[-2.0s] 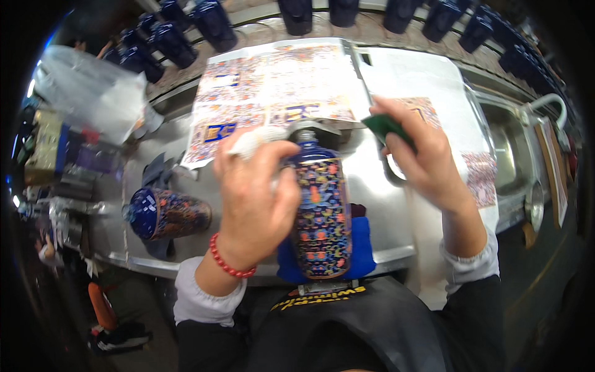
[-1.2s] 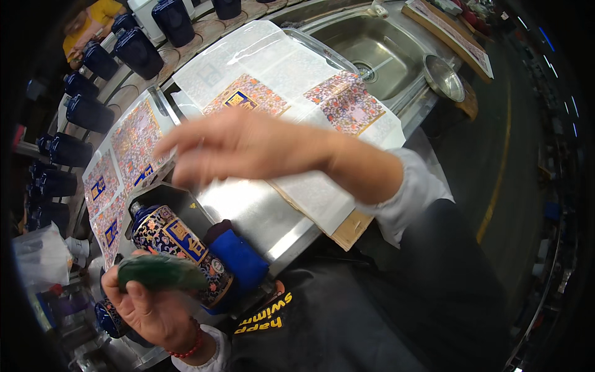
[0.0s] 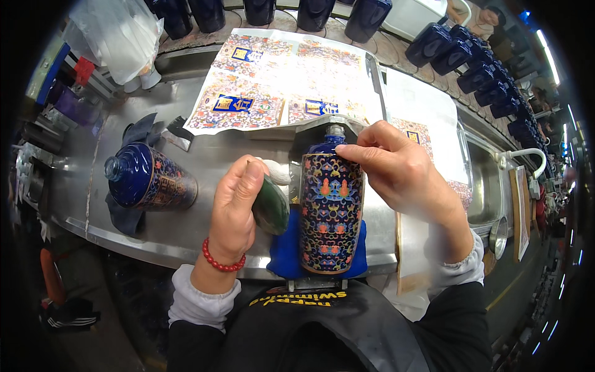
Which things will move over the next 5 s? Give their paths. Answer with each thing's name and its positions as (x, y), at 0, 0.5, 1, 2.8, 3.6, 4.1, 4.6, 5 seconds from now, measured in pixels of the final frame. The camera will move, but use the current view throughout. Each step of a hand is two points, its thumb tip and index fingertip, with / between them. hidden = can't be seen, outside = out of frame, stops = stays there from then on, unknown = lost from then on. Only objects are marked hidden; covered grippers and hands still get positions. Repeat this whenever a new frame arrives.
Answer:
green plastic scraper card: (271, 206) (285, 217) (295, 228) (299, 231) stops
left hand: (251, 159)/(268, 183) (273, 176)/(293, 176) (292, 187)/(300, 159) (299, 187)/(304, 157) stops
right hand: (368, 163)/(343, 149) (374, 162)/(340, 152) (346, 148)/(341, 141) (345, 150)/(343, 141) stops

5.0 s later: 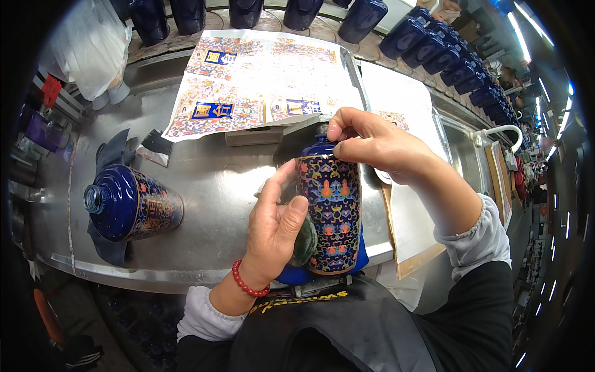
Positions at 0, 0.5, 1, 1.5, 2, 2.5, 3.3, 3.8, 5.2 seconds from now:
green plastic scraper card: (303, 240) (304, 241) (304, 241) (288, 242) (387, 220) (398, 187) (386, 188) (387, 187) hidden
left hand: (301, 196)/(295, 162) (302, 198)/(297, 163) (301, 200)/(296, 166) (272, 196)/(281, 178) (356, 196)/(358, 168) (290, 181)/(319, 157) (316, 153)/(308, 152) (310, 153)/(305, 153) (294, 169)/(315, 159)
right hand: (336, 153)/(332, 143) (337, 151)/(333, 140) (337, 155)/(333, 143) (350, 146)/(354, 128) (377, 227)/(392, 170) (393, 190)/(401, 153) (383, 197)/(388, 156) (384, 196)/(389, 157) (367, 177)/(352, 149)

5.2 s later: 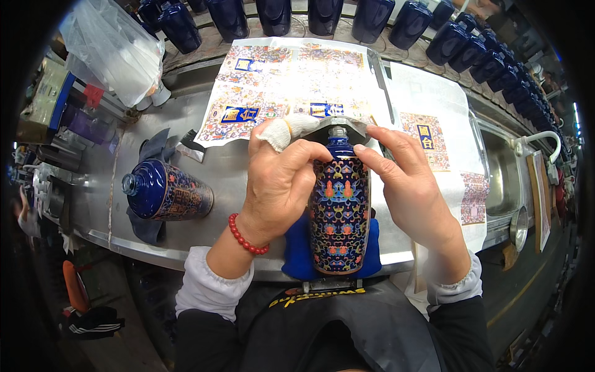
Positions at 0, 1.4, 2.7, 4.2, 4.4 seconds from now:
left hand: (303, 167)/(323, 159) (310, 171)/(326, 155) (312, 174)/(324, 156) (319, 168)/(314, 151) (323, 159)/(318, 149)
right hand: (382, 179)/(360, 150) (389, 157)/(375, 136) (372, 150)/(358, 137) (394, 172)/(377, 142) (374, 190)/(355, 154)

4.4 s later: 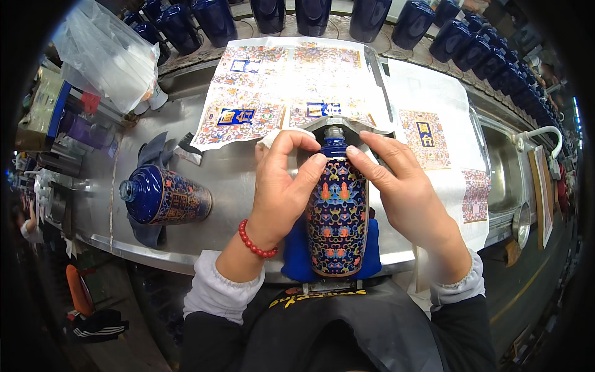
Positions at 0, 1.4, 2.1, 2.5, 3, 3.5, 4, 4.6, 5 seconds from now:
right hand: (373, 190)/(352, 154) (370, 181)/(344, 153) (370, 180)/(343, 152) (381, 166)/(358, 137) (377, 150)/(363, 136) (371, 149)/(359, 137) (370, 150)/(361, 141) (372, 150)/(360, 137) (378, 154)/(366, 140)

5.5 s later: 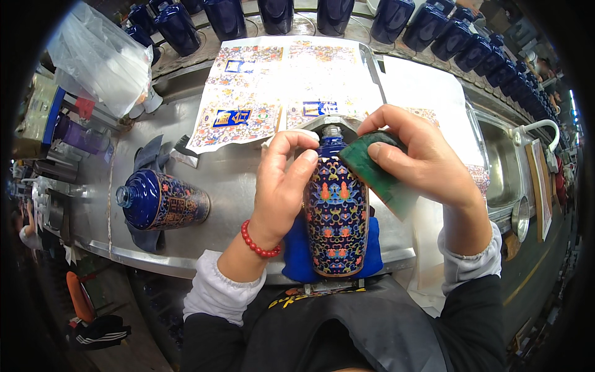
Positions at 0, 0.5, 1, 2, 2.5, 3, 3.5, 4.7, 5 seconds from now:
green plastic scraper card: (377, 172) (388, 175) (390, 178) (393, 180) (393, 180) (395, 181) (397, 178) hidden hidden
left hand: (313, 153)/(318, 145) (304, 176)/(325, 164) unknown
right hand: (375, 150)/(363, 139) (386, 154)/(374, 142) (387, 157)/(375, 144) (392, 154)/(381, 144) (393, 155)/(383, 144) (394, 157)/(384, 143) (391, 164)/(380, 138) (376, 181)/(349, 152) (372, 185)/(351, 152)

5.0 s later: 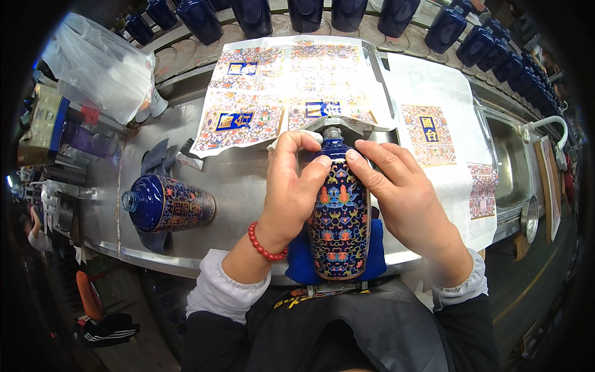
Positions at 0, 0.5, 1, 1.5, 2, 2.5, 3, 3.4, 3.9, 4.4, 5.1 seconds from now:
left hand: (317, 160)/(313, 146) (310, 187)/(305, 159) (349, 239)/(314, 163) (360, 246)/(319, 163) (343, 224)/(321, 166) (346, 223)/(323, 164) (345, 233)/(322, 164) (347, 234)/(323, 167) (349, 249)/(328, 170) (347, 242)/(329, 160) (328, 217)/(309, 145)
right hand: (375, 187)/(352, 154) (374, 189)/(353, 155) (372, 191)/(352, 156) (371, 192)/(353, 155) (373, 192)/(346, 156) (371, 194)/(345, 156) (377, 188)/(358, 143) (376, 189)/(360, 148) (377, 188)/(361, 146) (392, 189)/(371, 147) (372, 152)/(371, 129)

